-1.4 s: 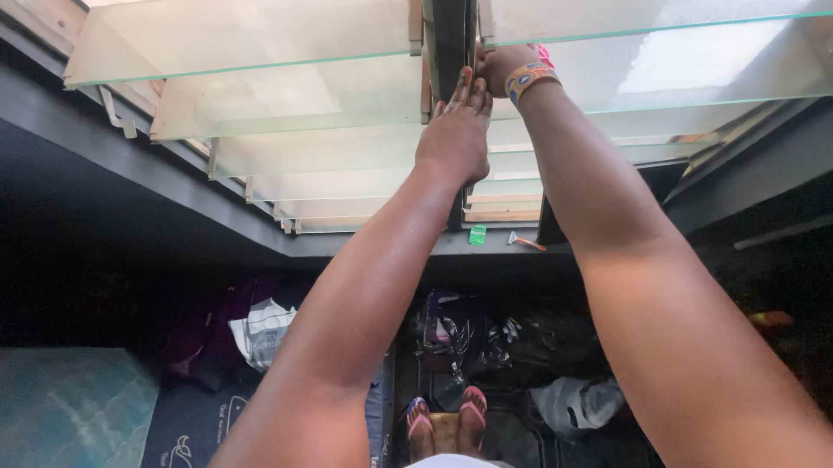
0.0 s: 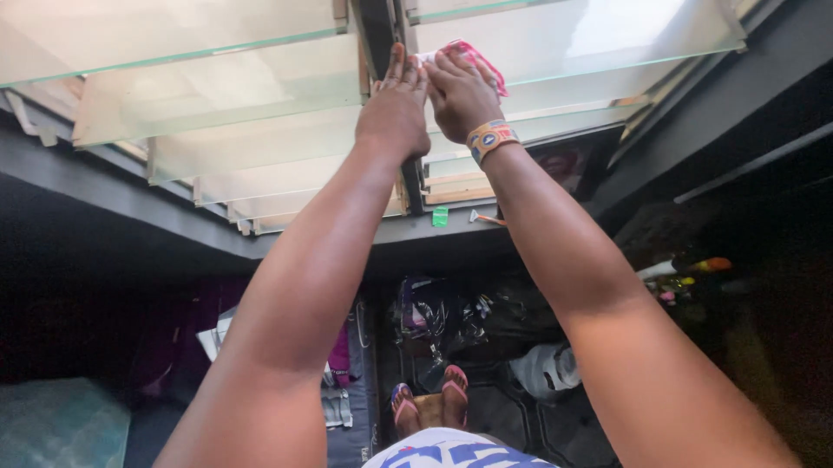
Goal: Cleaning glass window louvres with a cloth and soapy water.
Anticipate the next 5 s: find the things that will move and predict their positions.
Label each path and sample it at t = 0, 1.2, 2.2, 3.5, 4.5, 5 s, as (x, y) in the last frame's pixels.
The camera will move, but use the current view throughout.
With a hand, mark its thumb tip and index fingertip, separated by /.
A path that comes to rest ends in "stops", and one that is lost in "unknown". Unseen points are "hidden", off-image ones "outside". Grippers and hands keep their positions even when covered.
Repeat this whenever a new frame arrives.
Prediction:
white striped cloth with pink trim: (474, 65) (508, 40) (487, 52) (576, 46) (655, 27) (672, 33)
right hand: (434, 79)/(430, 57) (470, 57)/(467, 33) (456, 69)/(457, 43) (552, 59)/(549, 38) (621, 40)/(624, 16) (641, 44)/(643, 24)

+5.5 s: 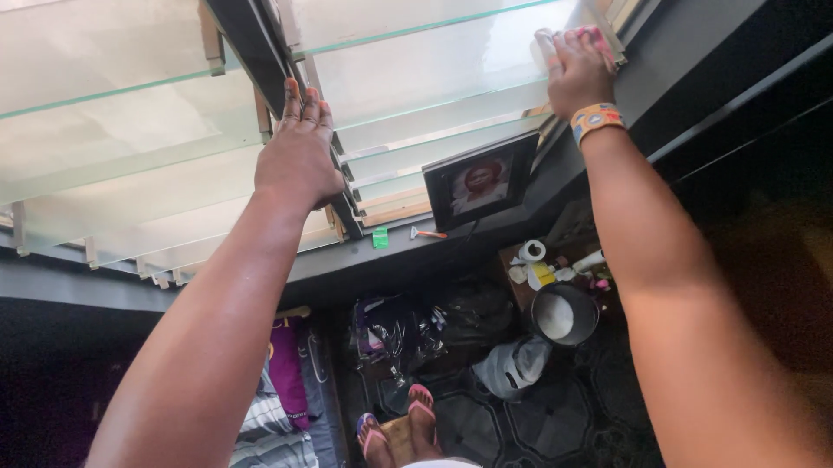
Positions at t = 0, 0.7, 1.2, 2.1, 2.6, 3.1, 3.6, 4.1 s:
white striped cloth with pink trim: (581, 45) (610, 20) (439, 56) (613, 24) (434, 51) (370, 58) (420, 84) (575, 41)
left hand: (330, 171)/(321, 99) (337, 174)/(330, 102) (338, 170)/(327, 103) (341, 164)/(340, 100) (337, 161)/(337, 96) stops
right hand: (550, 56)/(552, 34) (554, 13)/(567, 5) (385, 63)/(395, 38) (560, 13)/(573, 8) (392, 64)/(392, 35) (336, 86)/(326, 63) (411, 105)/(397, 84) (546, 45)/(545, 20)

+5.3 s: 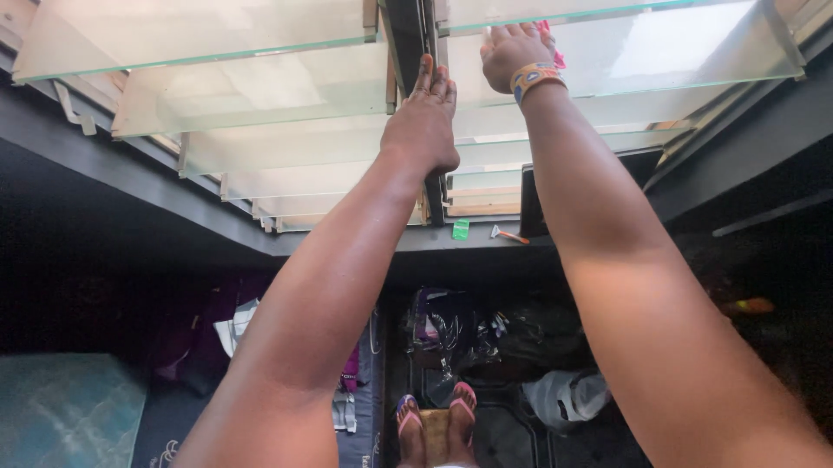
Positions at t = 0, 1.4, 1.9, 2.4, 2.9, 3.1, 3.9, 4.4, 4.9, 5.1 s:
white striped cloth with pink trim: (536, 42) (498, 277) (451, 334) (393, 372) (381, 375) (374, 355) (383, 411) (338, 400) (381, 342) (385, 344)
left hand: (439, 145)/(450, 78) (444, 178)/(461, 106) (442, 365)/(445, 330) (325, 345)/(334, 338) (297, 347)/(307, 335) (284, 340)/(291, 331) (366, 373)/(373, 344) (360, 356)/(345, 356) (269, 314)/(271, 302) (226, 309)/(228, 301)
right hand: (486, 47)/(495, 28) (516, 302)/(504, 230) (463, 335)/(448, 302) (437, 346)/(434, 352) (430, 348)/(439, 342) (422, 352)/(446, 344) (377, 350)/(365, 329) (372, 350)/(369, 348) (532, 325)/(526, 318) (594, 320)/(591, 313)

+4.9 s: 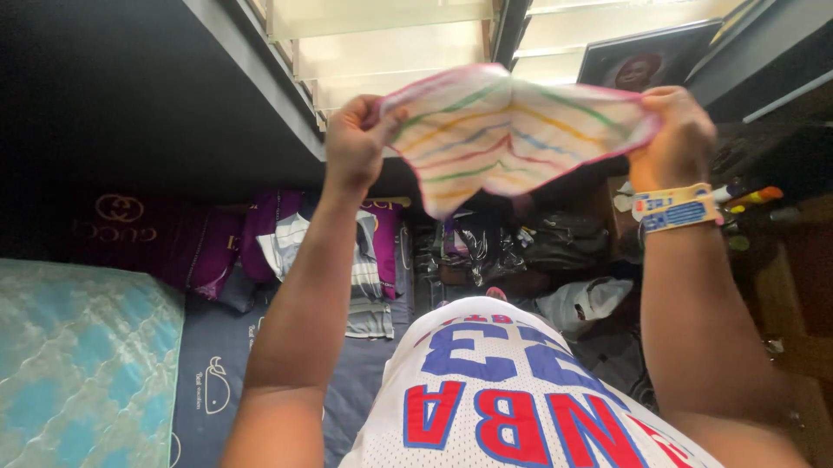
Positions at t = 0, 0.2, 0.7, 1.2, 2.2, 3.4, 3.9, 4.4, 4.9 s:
white striped cloth with pink trim: (505, 134) (513, 130) (527, 135) (511, 133) (515, 169) (491, 175) (486, 168) (509, 138) (506, 150)
left hand: (401, 111)/(398, 106) (370, 97)/(365, 96) (322, 72)/(327, 66) (383, 131)/(381, 131) (507, 144)/(518, 136) (416, 140)/(394, 120) (417, 151)/(420, 119) (419, 138)/(420, 115) (413, 104)/(415, 92)
right hand: (655, 96)/(647, 94) (712, 86)/(707, 84) (734, 76)/(737, 61) (646, 101)/(635, 103) (570, 130)/(518, 176) (567, 139)/(574, 111) (562, 148)/(561, 107) (582, 131)/(584, 98) (597, 115)/(610, 107)

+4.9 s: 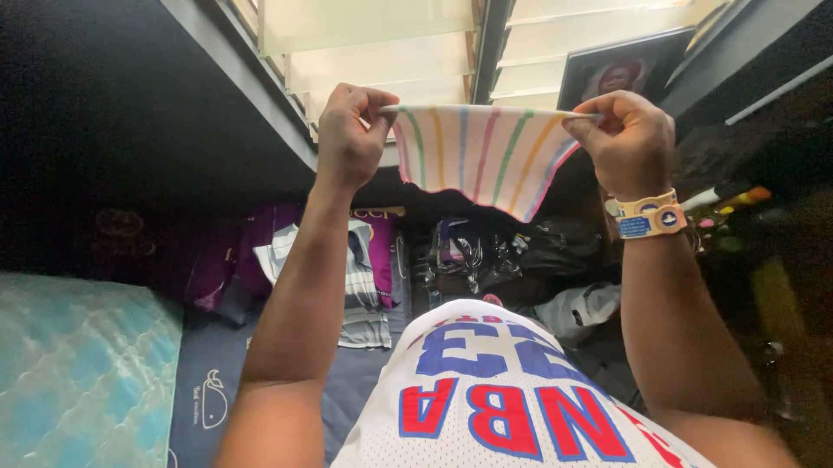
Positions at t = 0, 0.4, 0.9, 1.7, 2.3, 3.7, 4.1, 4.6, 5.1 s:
white striped cloth with pink trim: (483, 155) (490, 131) (488, 156) (481, 183) (481, 176) (498, 165) (506, 175) (546, 159) (593, 114)
left hand: (393, 112)/(394, 101) (376, 99)/(382, 90) (457, 127)/(452, 131) (483, 135)/(487, 130) (478, 133)/(483, 127) (485, 168)/(493, 152) (492, 162)/(471, 132) (516, 143)/(515, 128) (541, 104)/(540, 87)
right hand: (569, 119)/(581, 111) (607, 101)/(615, 97) (523, 120)/(531, 121) (498, 141)/(495, 120) (499, 154)/(485, 127) (527, 151)/(532, 112) (531, 178)/(549, 135) (573, 153)/(574, 146) (630, 111)/(617, 99)

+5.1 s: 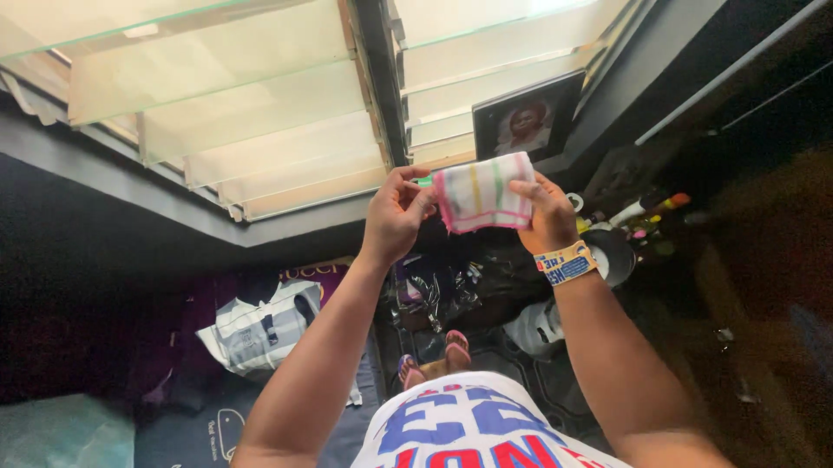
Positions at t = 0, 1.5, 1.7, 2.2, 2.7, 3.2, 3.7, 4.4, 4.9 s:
white striped cloth with pink trim: (484, 192) outside outside outside outside (453, 15) outside (427, 48) (416, 16)
left hand: (432, 193)/(428, 174) (431, 87)/(408, 28) (430, 85)/(406, 25) (418, 82)/(408, 23) (415, 83)/(405, 22) (411, 83)/(407, 28) (409, 83)/(404, 30) (404, 84)/(399, 30) (408, 75)/(397, 24)
right hand: (517, 186)/(505, 172) outside outside outside/(401, 1) (404, 26)/(389, 5) (423, 51)/(410, 34) (506, 24)/(496, 4) (471, 43)/(425, 21) (467, 18)/outside

